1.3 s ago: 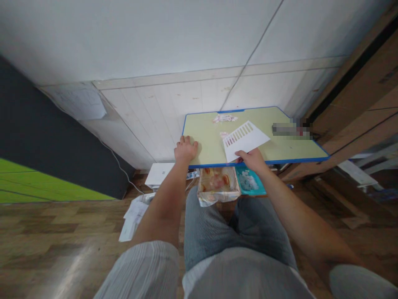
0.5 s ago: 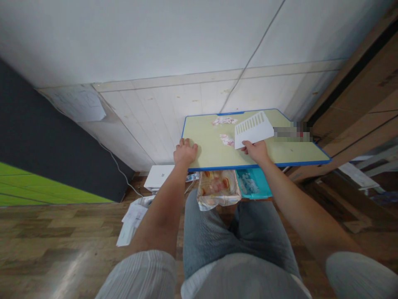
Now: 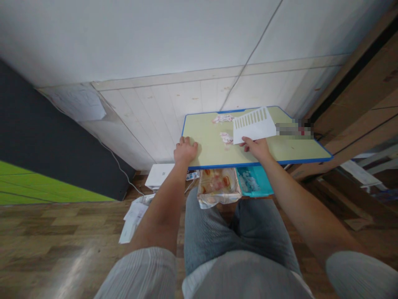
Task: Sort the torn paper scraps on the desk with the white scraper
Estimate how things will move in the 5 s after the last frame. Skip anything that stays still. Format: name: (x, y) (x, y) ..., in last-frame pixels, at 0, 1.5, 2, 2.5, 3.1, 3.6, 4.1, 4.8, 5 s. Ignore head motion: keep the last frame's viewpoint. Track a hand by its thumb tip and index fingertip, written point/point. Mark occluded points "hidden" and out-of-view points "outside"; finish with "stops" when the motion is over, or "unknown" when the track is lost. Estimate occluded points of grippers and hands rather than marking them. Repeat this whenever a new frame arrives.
white slotted plastic scraper: (254, 126) (237, 137) (245, 129) (242, 131) (240, 133) (235, 136) stops
right hand: (240, 137)/(242, 143) (229, 149)/(232, 153) (234, 140)/(237, 145) (229, 145)/(233, 148) (227, 147)/(231, 150) (225, 150)/(228, 150) stops

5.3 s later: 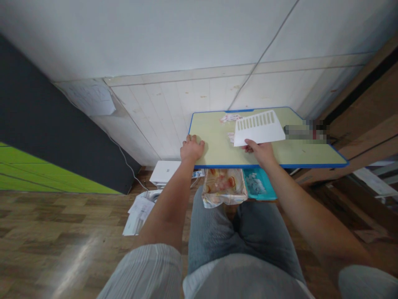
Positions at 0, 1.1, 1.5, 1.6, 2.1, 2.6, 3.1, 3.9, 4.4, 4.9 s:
white slotted plastic scraper: (258, 130) (256, 126) (253, 124) (256, 125) (256, 124) (257, 125) (255, 127) (273, 131) (277, 132) (279, 135)
right hand: (243, 139)/(246, 143) (243, 136)/(245, 144) (244, 135)/(245, 144) (245, 135)/(245, 144) (245, 136)/(244, 144) (247, 135)/(247, 144) (247, 138)/(247, 144) (263, 144)/(265, 152) (265, 144)/(266, 152) (268, 148)/(270, 153)

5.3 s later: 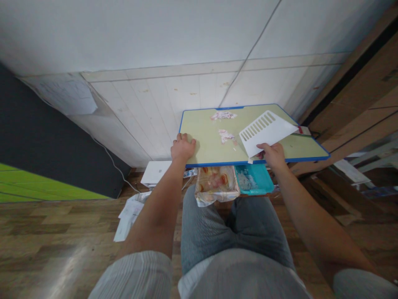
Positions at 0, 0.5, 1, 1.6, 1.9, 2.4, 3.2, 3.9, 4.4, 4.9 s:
white slotted plastic scraper: (266, 133) (256, 129) (257, 128) (261, 129) (257, 135) (261, 132) (270, 130) (249, 132) (241, 137) (237, 135)
right hand: (257, 146)/(259, 150) (243, 142)/(245, 148) (243, 141)/(245, 150) (248, 143)/(248, 151) (253, 147)/(255, 152) (253, 147)/(256, 151) (258, 141)/(259, 144) (254, 141)/(255, 146) (246, 147)/(245, 151) (242, 144)/(242, 148)

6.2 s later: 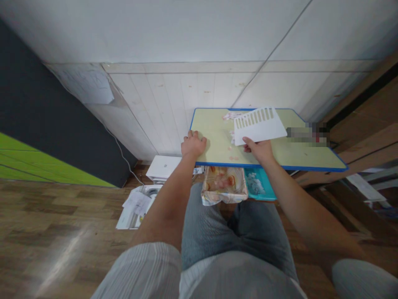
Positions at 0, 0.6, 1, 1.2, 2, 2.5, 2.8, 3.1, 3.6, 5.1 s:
white slotted plastic scraper: (259, 127) (251, 127) (280, 133) (290, 141) (292, 144) (257, 140) (246, 135) (243, 136) (236, 140) (236, 146)
right hand: (240, 136)/(244, 144) (236, 139)/(240, 146) (260, 146)/(263, 153) (268, 153)/(275, 160) (271, 155)/(275, 162) (256, 152)/(254, 152) (245, 148)/(244, 148) (243, 149)/(239, 147) (238, 153)/(235, 150) (241, 158)/(237, 155)

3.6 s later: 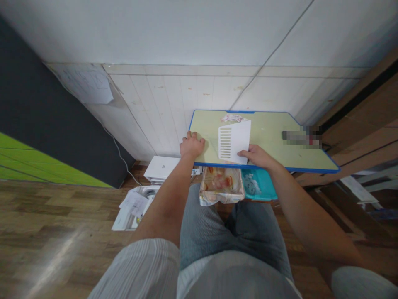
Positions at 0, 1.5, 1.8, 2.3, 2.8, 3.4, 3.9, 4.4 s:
white slotted plastic scraper: (234, 142) (235, 147) (247, 140) (266, 135) (268, 113) (263, 110) (253, 123) (253, 122)
left hand: (202, 139)/(197, 135) (202, 139)/(197, 135) (202, 139)/(196, 135) (202, 139)/(196, 135) (201, 138)/(196, 133) (216, 122)/(215, 119) (217, 123)/(217, 122) (217, 123)/(218, 122)
right hand: (236, 155)/(233, 152) (239, 159)/(235, 156) (247, 151)/(244, 148) (253, 144)/(256, 142) (259, 123)/(258, 123) (241, 125)/(247, 136) (240, 138)/(245, 145) (239, 138)/(246, 146)

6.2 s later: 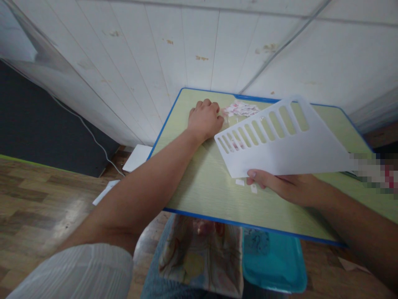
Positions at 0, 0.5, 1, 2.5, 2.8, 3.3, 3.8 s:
white slotted plastic scraper: (279, 143) (276, 161) (295, 133) (293, 130) (298, 128) (299, 126) (292, 131)
right hand: (249, 173)/(252, 185) (245, 195)/(247, 205) (258, 170)/(265, 189) (254, 158)/(262, 169) (255, 157)/(272, 174) (256, 155)/(269, 171) (255, 160)/(268, 174)

